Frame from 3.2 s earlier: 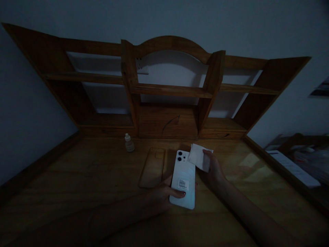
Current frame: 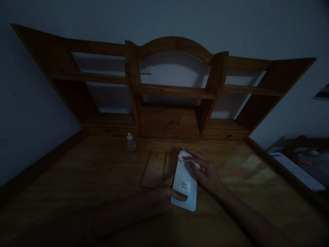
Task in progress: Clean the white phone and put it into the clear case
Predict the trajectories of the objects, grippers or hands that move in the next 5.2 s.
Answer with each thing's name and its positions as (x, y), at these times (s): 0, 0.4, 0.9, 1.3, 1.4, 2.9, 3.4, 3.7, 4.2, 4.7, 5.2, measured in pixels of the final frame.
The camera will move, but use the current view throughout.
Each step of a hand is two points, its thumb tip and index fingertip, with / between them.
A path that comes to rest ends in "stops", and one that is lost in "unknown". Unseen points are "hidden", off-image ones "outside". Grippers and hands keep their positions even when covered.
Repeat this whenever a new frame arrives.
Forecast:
white cleaning wipe: (187, 158) (185, 155) (187, 155) (193, 151) (195, 152) (191, 156) stops
right hand: (190, 163)/(184, 158) (190, 162)/(181, 158) (193, 159)/(185, 159) (199, 154)/(191, 152) (199, 154)/(191, 150) (188, 169)/(185, 153) (187, 169)/(185, 153) (187, 170)/(185, 154) stops

